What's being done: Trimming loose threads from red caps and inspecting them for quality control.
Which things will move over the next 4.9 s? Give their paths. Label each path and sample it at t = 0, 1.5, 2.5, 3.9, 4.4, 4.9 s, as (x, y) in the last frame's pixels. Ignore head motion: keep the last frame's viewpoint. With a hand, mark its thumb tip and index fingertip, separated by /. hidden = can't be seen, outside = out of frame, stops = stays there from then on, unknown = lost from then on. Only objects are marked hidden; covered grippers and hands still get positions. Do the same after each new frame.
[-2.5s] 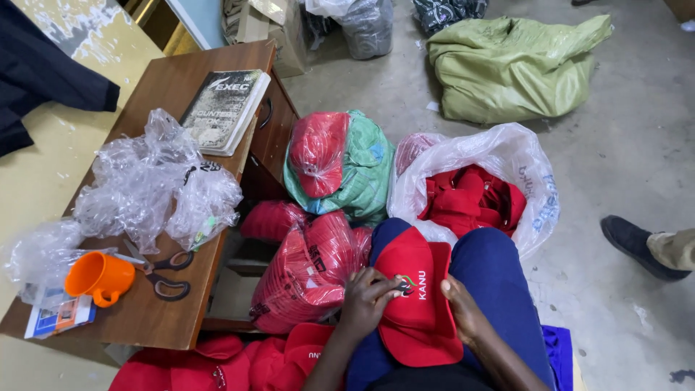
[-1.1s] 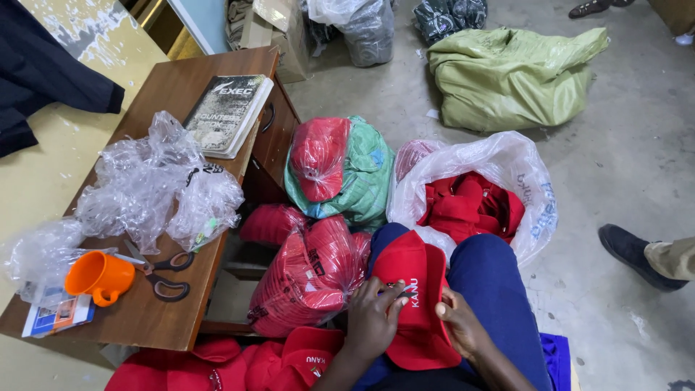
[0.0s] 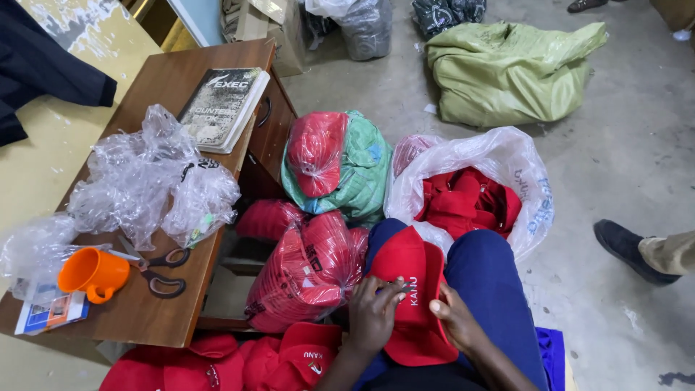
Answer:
left hand: (401, 294)/(404, 280) (403, 301)/(405, 283) (400, 294)/(407, 281) (403, 303)/(409, 287) (406, 298)/(416, 288) (409, 295)/(414, 281)
right hand: (430, 304)/(409, 277) (437, 293)/(415, 276) (439, 290)/(414, 273) (443, 279)/(426, 283) (442, 277)/(413, 273) (439, 291)/(407, 279)

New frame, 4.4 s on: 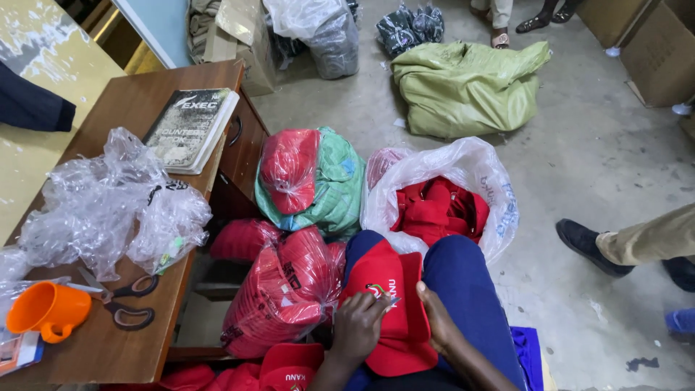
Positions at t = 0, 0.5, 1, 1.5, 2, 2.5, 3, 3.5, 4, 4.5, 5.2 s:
red KANU cap: (384, 291) (385, 290) (390, 293) (390, 290) (316, 307) outside hidden hidden hidden hidden hidden
red KANU cap: (402, 361) (402, 361) (402, 361) (402, 361) (393, 312) (384, 306) (387, 319) (384, 313) (379, 288) (401, 299) (407, 274)
small thread snips: (389, 303) (386, 301) (370, 304) (350, 315) (256, 299) (290, 291) (318, 284) (342, 278) (315, 285) (344, 288) hidden
left hand: (384, 308)/(393, 298) (387, 305)/(391, 290) (371, 310)/(373, 289) (361, 304)/(366, 288) (269, 288)/(271, 274) outside/(163, 383) (352, 298)/(357, 289) (353, 273)/(360, 267) (326, 280)/(327, 265) (352, 283)/(360, 268) (365, 291)/(361, 300)
right hand: (417, 284)/(390, 283) (415, 298)/(385, 289) (424, 283)/(398, 281) (428, 301)/(405, 288) (397, 345)/(379, 318) (405, 328)/(392, 311) (409, 372)/(396, 352) (414, 343)/(406, 327) (417, 300)/(399, 296) (418, 286)/(410, 273) (457, 263)/(454, 254)

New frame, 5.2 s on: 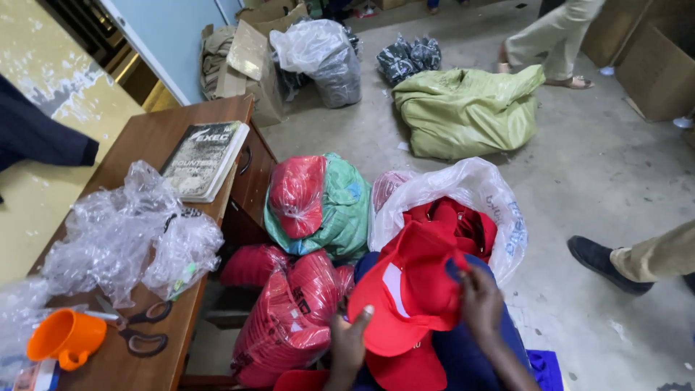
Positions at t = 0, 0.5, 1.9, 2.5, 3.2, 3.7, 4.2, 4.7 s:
red KANU cap: (410, 288) (412, 285) (396, 286) (389, 306) stops
left hand: (371, 307)/(367, 316) (371, 305)/(368, 305) (392, 321)/(399, 296) (396, 329)/(390, 306) (392, 326)/(390, 305) (393, 325)/(392, 308) stops
right hand: (460, 277)/(458, 268) (385, 334)/(386, 304) (417, 330)/(409, 297) (420, 324)/(399, 300) (419, 326)/(400, 300) (422, 326)/(403, 301) (418, 333)/(399, 301) (421, 325)/(403, 298)

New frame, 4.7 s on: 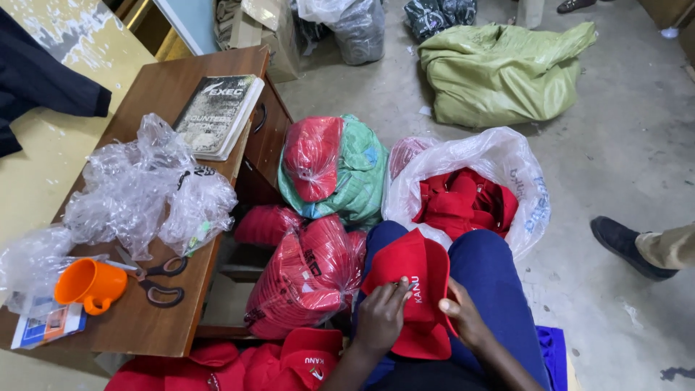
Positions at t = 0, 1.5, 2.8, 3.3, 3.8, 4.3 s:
small thread snips: (406, 287) (411, 298) (406, 299) (410, 305) stops
left hand: (407, 294)/(407, 278) (415, 304)/(410, 284) (410, 304)/(407, 285) (415, 310)/(409, 292) stops
right hand: (438, 302)/(420, 272) (431, 289)/(410, 273) (445, 281)/(419, 273) (446, 276)/(420, 274) (448, 273)/(424, 268) (454, 270)/(426, 269)

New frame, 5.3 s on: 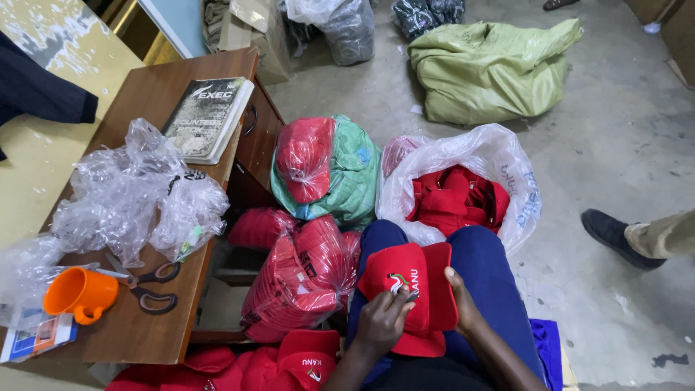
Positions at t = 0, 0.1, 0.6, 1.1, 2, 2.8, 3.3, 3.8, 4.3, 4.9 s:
small thread snips: (408, 296) (408, 299) (407, 302) (393, 298) (393, 295) (394, 291) (377, 289) stops
left hand: (410, 304)/(407, 287) (410, 306)/(406, 288) (409, 306)/(405, 289) (394, 302)/(393, 285) (392, 302)/(395, 290) (394, 299)/(395, 287) (383, 298)/(381, 281) stops
right hand: (445, 268)/(418, 265) (444, 268)/(417, 265) (443, 273)/(416, 269) (442, 270)/(413, 266) (443, 273)/(414, 270) (435, 286)/(404, 278) (426, 291)/(405, 262) (428, 293)/(409, 263) stops

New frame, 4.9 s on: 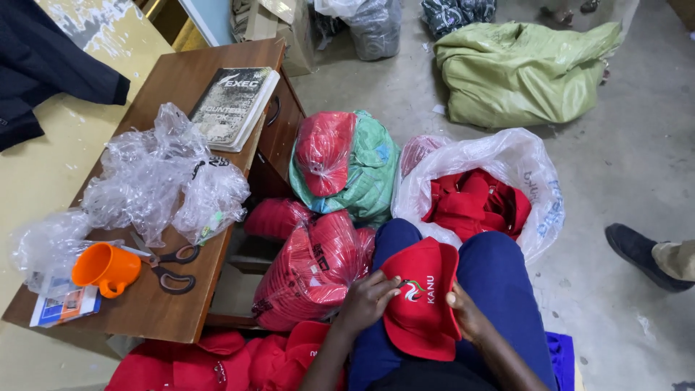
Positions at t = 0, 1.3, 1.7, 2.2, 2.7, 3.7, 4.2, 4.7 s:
red KANU cap: (419, 288) (420, 288) (427, 283) (234, 351) (181, 375) hidden hidden hidden
red KANU cap: (424, 349) (424, 349) (424, 349) (421, 304) (413, 300) (431, 296) (453, 304) (425, 289)
small thread snips: (395, 285) (390, 323) (363, 274) hidden hidden (372, 293) (369, 283) (367, 271)
left hand: (397, 291)/(400, 277) (408, 329)/(426, 320) (372, 268)/(371, 249) (242, 322)/(249, 307) (334, 296)/(341, 284) (384, 288)/(386, 289) (413, 299)/(424, 292) (375, 264)/(381, 259)
right hand: (447, 296)/(428, 264) (452, 302)/(427, 272) (458, 314)/(428, 283) (431, 309)/(421, 292) (435, 362)/(423, 325) (461, 297)/(475, 285) (486, 290)/(498, 268) (468, 274)/(453, 259)

